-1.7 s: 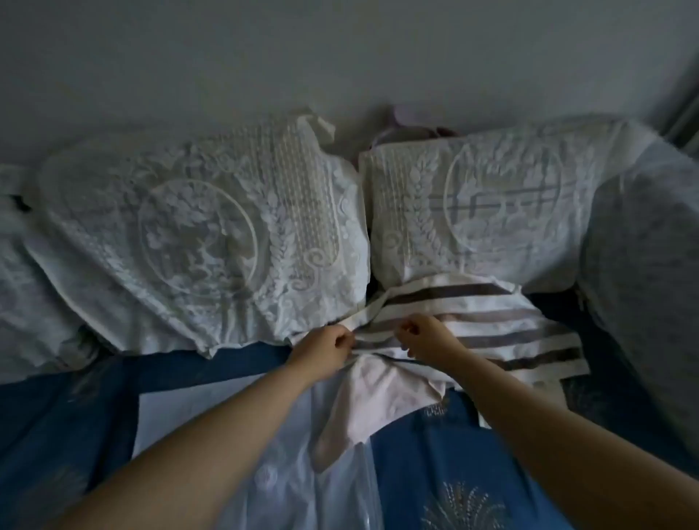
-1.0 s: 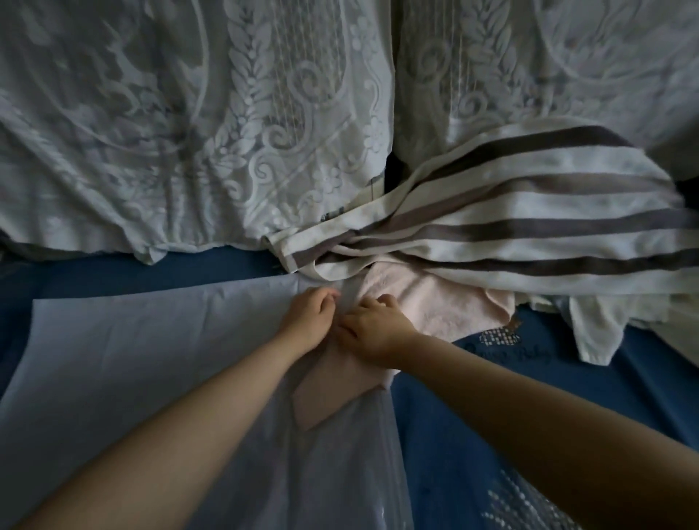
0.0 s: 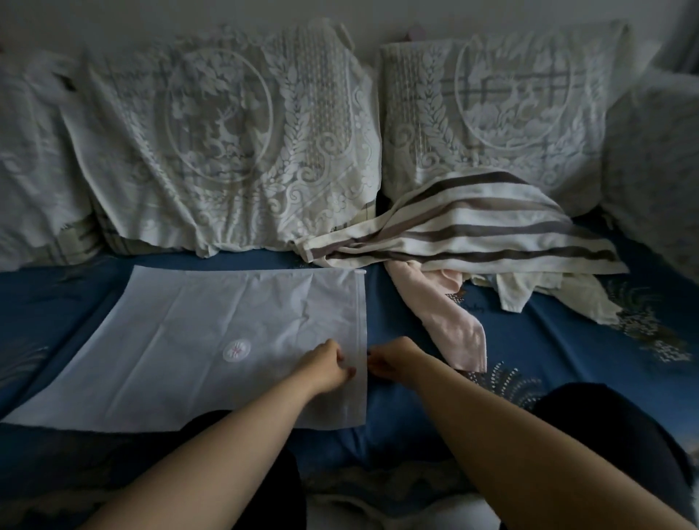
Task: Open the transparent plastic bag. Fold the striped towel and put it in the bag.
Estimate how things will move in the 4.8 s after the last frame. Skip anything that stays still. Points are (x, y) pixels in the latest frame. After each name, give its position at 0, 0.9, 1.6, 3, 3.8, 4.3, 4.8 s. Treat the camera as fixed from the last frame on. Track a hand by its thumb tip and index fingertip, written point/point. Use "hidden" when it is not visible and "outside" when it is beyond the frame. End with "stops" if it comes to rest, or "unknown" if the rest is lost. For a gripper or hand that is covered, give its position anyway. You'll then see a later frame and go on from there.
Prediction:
transparent plastic zip bag: (218, 348) (255, 338) (252, 342) (225, 310) (192, 345) (194, 328) (207, 326)
left hand: (356, 367)/(341, 358) (375, 353)/(367, 361) (357, 354)/(357, 357) (327, 277)/(330, 253) (255, 232)/(260, 222) (315, 255)/(309, 231) (354, 274)/(358, 269)
right hand: (370, 356)/(372, 359) (368, 342)/(365, 353) (364, 355)/(365, 371) (417, 330)/(409, 327) (357, 330)/(361, 321) (354, 299)/(365, 300) (441, 261)/(445, 249)

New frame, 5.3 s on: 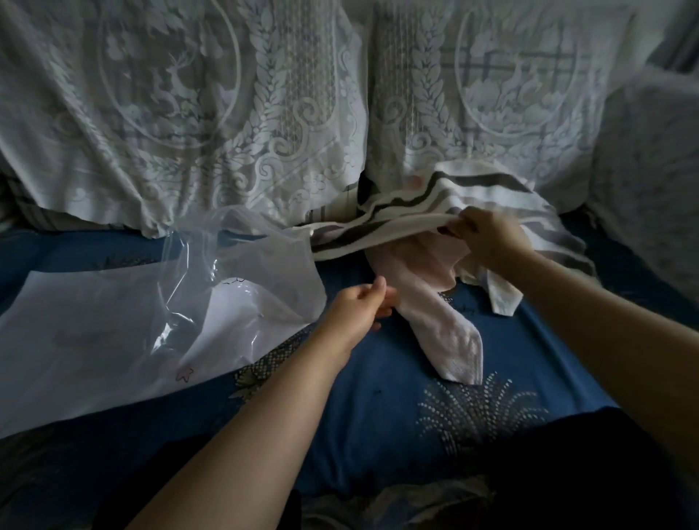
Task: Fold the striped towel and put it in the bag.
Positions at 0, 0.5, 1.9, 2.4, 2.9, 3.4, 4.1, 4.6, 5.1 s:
brown and white striped towel: (470, 213) (497, 356) (475, 351) (498, 380) (531, 413) (578, 316) (550, 404) (602, 210) (522, 446)
left hand: (383, 279)/(400, 291) (389, 291)/(385, 268) (370, 335)/(368, 327) (423, 336)/(434, 317) (437, 313)/(430, 315) (329, 324)/(321, 316) (262, 197)/(289, 209) (287, 223)/(334, 213) (323, 403)/(340, 405)
right hand: (453, 219)/(460, 231) (474, 411)/(462, 396) (414, 387)/(391, 365) (428, 335)/(438, 329) (469, 287)/(470, 288) outside outside outside (636, 346)/(632, 357)

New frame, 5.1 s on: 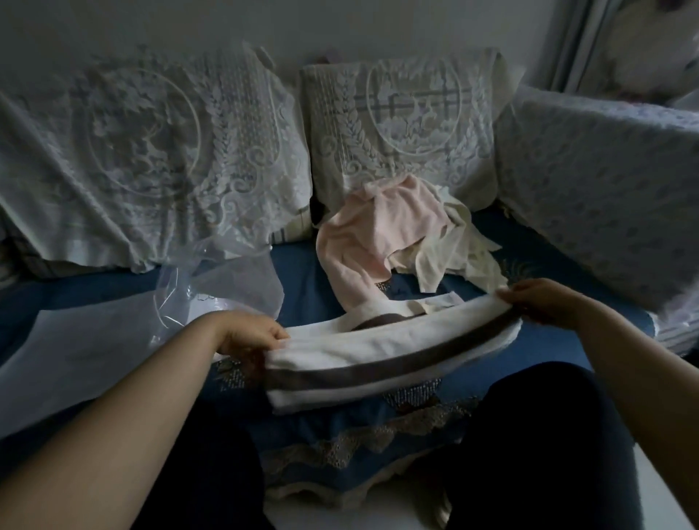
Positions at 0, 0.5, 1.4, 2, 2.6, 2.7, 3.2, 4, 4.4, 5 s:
transparent plastic zip bag: (126, 339) (126, 339) (126, 339) (126, 339) (126, 339) (126, 339) (126, 339) (109, 374) (150, 363) (144, 362)
brown and white striped towel: (388, 350) (371, 348) (424, 315) (429, 308) (314, 342) (313, 343) (292, 344) (276, 304) (297, 310) (287, 336)
left hand: (275, 359)/(285, 356) (299, 344)/(277, 345) (433, 311)/(428, 292) (392, 308)/(383, 304) (280, 355)/(281, 341) (278, 356)/(282, 343) (252, 333)/(270, 313) (219, 322)/(224, 325) (275, 378)/(276, 385) (274, 318)/(241, 284)
right hand: (494, 291)/(497, 300) (421, 307)/(423, 282) (445, 295)/(443, 295) (452, 289)/(462, 301) (327, 399)/(326, 356) (334, 394)/(330, 357) (323, 357)/(320, 348) (295, 312)/(298, 313) (300, 315)/(311, 309) (293, 325)/(308, 293)

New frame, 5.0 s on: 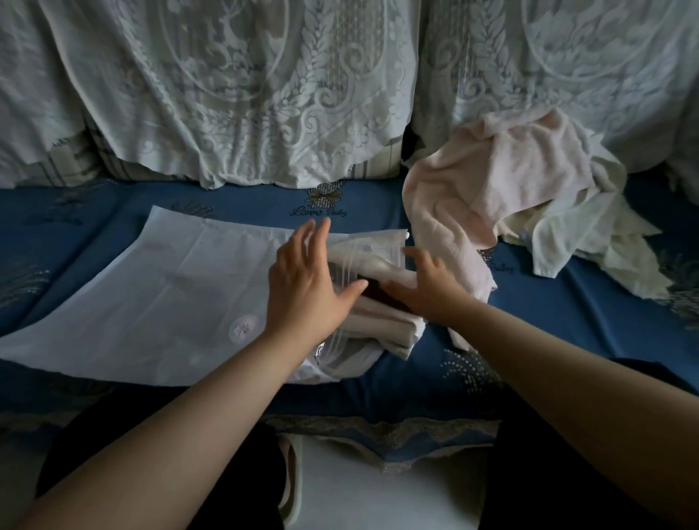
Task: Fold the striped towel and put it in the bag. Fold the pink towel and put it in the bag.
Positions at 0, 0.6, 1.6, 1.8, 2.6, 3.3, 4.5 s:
transparent plastic zip bag: (208, 301) (203, 300) (223, 280) stops
brown and white striped towel: (366, 301) (270, 270) (272, 254) stops
pink towel: (491, 184) (491, 184) (487, 187) (492, 188) (479, 210) (433, 317) (477, 310)
left hand: (360, 283)/(326, 230) (339, 237)/(338, 234) (462, 268)/(440, 223) (486, 307)/(485, 238) (434, 199)/(438, 209) (484, 255)/(478, 256) (534, 208)/(548, 192)
right hand: (377, 292)/(399, 253) (348, 267)/(350, 272) (463, 276)/(470, 282) (477, 256)/(470, 249) (497, 226)/(500, 206) (519, 268)/(533, 278) (544, 221)/(551, 205)

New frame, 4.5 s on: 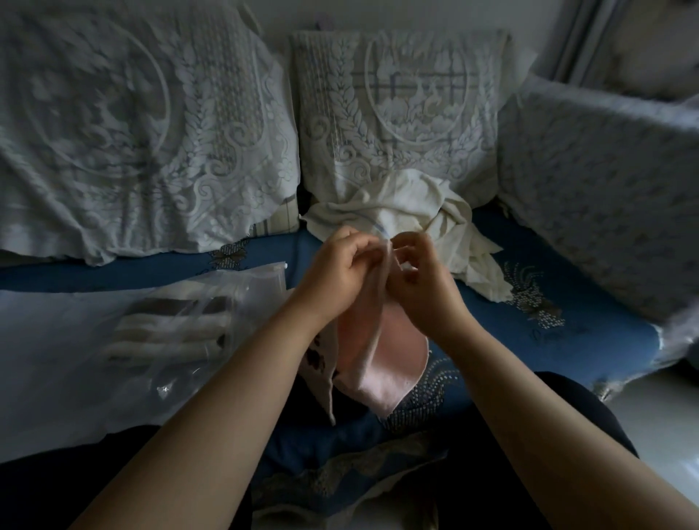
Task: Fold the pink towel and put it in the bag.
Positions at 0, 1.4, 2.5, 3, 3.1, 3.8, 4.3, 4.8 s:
transparent plastic zip bag: (115, 361) (115, 361) (115, 361) (115, 361) (115, 361) (115, 361) (68, 388) (48, 394)
pink towel: (377, 339) (411, 199) (390, 329) (346, 330) (340, 331) (337, 363) (283, 340) (241, 352)
left hand: (376, 250)/(384, 237) (292, 166)/(303, 163) (335, 347)/(316, 332) (263, 321)/(262, 319) (246, 338)/(237, 316) (223, 399)/(226, 336) (201, 369)/(193, 389) (175, 364)/(177, 374)
right hand: (383, 259)/(386, 247) (578, 181)/(560, 163) (461, 315)/(479, 318) (310, 386)/(315, 344) (330, 393)/(330, 334) (331, 383)/(328, 346) (299, 369)/(291, 328) (244, 386)/(213, 346)

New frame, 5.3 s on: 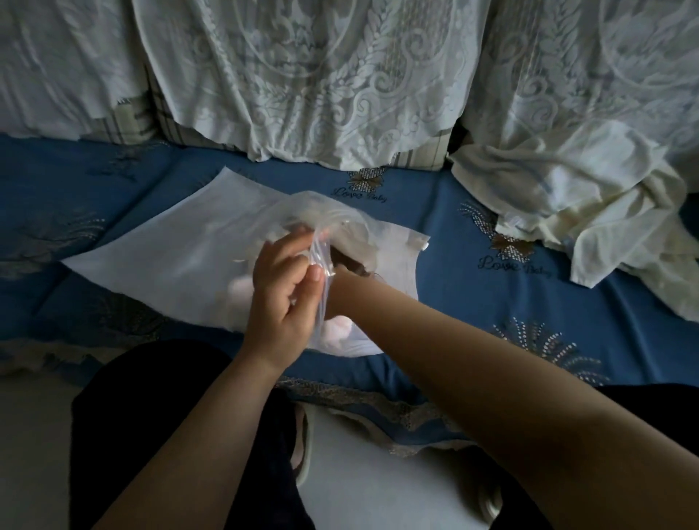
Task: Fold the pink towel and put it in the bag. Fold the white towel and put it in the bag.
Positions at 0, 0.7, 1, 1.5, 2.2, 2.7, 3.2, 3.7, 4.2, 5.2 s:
transparent plastic zip bag: (229, 262) (244, 262) (238, 257) (230, 253) (265, 255) stops
brown and white striped towel: (328, 229) (325, 240) (313, 233) (275, 214) stops
pink towel: (249, 295) (223, 261) stops
white towel: (568, 186) (568, 186) (568, 186) (568, 186) (568, 186) (572, 185) (550, 221) (545, 227) (527, 237) (515, 259)
left hand: (313, 261)/(325, 252) (325, 287)/(325, 307) (305, 279)/(310, 297) (278, 269)/(291, 252) (405, 282)/(393, 281) (503, 247)/(501, 249) (516, 251)/(515, 236) (458, 222)/(485, 218) (458, 212)/(458, 208) (521, 295)/(516, 292)
right hand: (308, 304)/(303, 274) (325, 292)/(341, 280) (297, 269)/(314, 268) (273, 277)/(268, 277) (475, 287)/(468, 281) (581, 260)/(578, 261) (523, 257)/(510, 242) (474, 271)/(481, 241) (544, 284)/(550, 278) (591, 256)/(592, 253)

